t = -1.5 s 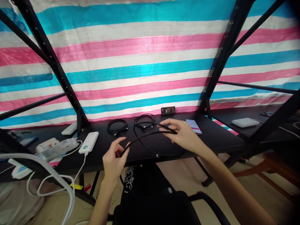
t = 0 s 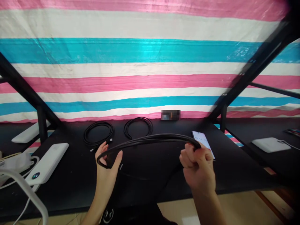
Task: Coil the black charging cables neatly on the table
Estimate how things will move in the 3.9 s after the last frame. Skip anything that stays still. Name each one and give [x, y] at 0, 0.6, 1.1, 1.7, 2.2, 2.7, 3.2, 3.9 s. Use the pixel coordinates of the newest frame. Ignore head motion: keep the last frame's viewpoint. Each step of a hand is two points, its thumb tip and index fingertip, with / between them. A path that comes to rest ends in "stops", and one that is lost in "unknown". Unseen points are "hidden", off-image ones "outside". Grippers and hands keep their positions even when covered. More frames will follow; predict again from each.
thick black cable: [148, 159] [201, 167] [165, 177] outside outside outside [140, 223] outside
left hand: [120, 151]/[109, 143] [117, 201]/outside [118, 176]/[126, 173] [129, 207]/[135, 200] [145, 218]/outside outside/[144, 195] [99, 200]/[105, 220] [93, 205]/outside

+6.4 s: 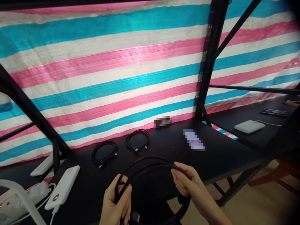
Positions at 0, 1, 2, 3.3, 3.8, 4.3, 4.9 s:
thick black cable: [152, 189] [147, 184] [153, 186] [138, 165] [142, 164] [144, 177] [144, 196]
left hand: [129, 184]/[128, 180] [119, 173]/[122, 191] [131, 186]/[124, 192] [124, 166]/[121, 184] [128, 168]/[124, 191] [125, 171]/[127, 187] [124, 192]/[120, 198]
right hand: [172, 167]/[176, 180] [157, 171]/[160, 167] [176, 157]/[167, 158] [150, 153]/[157, 165] [153, 153]/[154, 165] [156, 156]/[158, 150] [160, 172]/[153, 162]

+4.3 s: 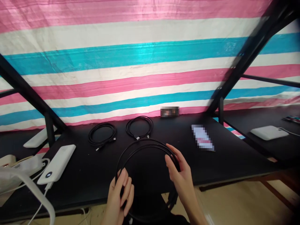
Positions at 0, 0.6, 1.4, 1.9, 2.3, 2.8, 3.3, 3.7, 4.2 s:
thick black cable: [148, 178] [147, 204] outside [152, 213] [137, 176] [141, 144] [140, 122] [139, 120] [140, 125]
left hand: [125, 169]/[126, 185] [122, 194]/[116, 194] unknown
right hand: [165, 155]/[166, 145] [172, 181]/[163, 165] [182, 202]/[165, 186] [173, 184]/[163, 177] [154, 165]/[162, 183] [154, 136]/[152, 141] [149, 119]/[148, 121] [147, 124]/[148, 120] [149, 125]/[148, 126]

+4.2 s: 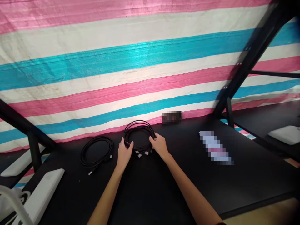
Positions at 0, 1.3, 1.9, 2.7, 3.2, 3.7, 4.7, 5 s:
thick black cable: [140, 136] [138, 138] [139, 136] [139, 139] [139, 138] [139, 137] [139, 140] [140, 143]
left hand: [132, 142]/[122, 136] [117, 146]/[111, 142] [130, 150]/[136, 145] [130, 148]/[135, 145] [128, 147]/[131, 140] [130, 146]/[129, 142] [127, 145]/[121, 135] [128, 143]/[125, 136]
right hand: [150, 136]/[149, 137] [148, 136]/[146, 135] [151, 140]/[144, 143] [149, 147]/[143, 147] [151, 139]/[144, 137] [148, 140]/[149, 132] [152, 135]/[150, 126] [148, 134]/[151, 124]

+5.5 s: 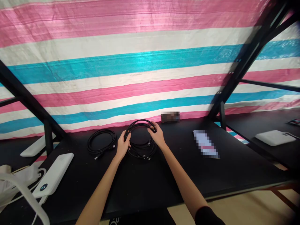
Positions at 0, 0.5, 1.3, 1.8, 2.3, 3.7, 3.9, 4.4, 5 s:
thick black cable: [142, 139] [141, 140] [138, 155] [134, 176] [132, 187] stops
thin black coiled cable: [140, 134] [140, 134] [140, 134] [140, 135] [139, 134] [143, 131] [145, 128] [144, 124] [142, 134]
left hand: [131, 134]/[130, 131] [130, 134]/[129, 131] [133, 139]/[131, 136] [136, 151]/[130, 155] [133, 139]/[128, 137] [136, 156]/[134, 138] [134, 153]/[136, 142] [137, 140]/[134, 138] [137, 142]/[135, 139]
right hand: [149, 129]/[151, 122] [149, 128]/[154, 121] [143, 136]/[142, 135] [153, 130]/[155, 128] [147, 138]/[149, 137] [155, 129]/[154, 127] [157, 127]/[156, 125] [158, 123]/[155, 123] [151, 133]/[152, 132]

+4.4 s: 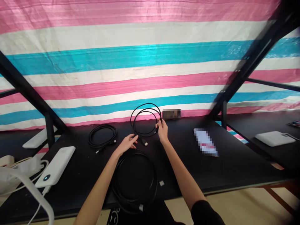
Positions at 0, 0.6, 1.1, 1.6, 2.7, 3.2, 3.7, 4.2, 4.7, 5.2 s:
thin black coiled cable: [146, 121] [143, 130] [145, 134] [144, 137] [146, 140] [146, 136] [143, 130] [138, 130] [140, 128] [140, 129]
left hand: [138, 136]/[135, 134] [138, 138]/[135, 135] [135, 130]/[137, 132] [135, 133]/[132, 129] [135, 135]/[133, 133] [139, 137]/[136, 139] [136, 134]/[136, 138] [135, 132]/[133, 140] [136, 134]/[135, 136] [132, 132]/[128, 126]
right hand: [160, 120]/[157, 120] [152, 129]/[153, 129] [154, 126]/[153, 123] [151, 124]/[151, 122] [152, 129]/[151, 126] [155, 124]/[155, 127] [154, 124]/[155, 126] [146, 131]/[146, 133] [145, 131]/[147, 130] [148, 131]/[150, 124]

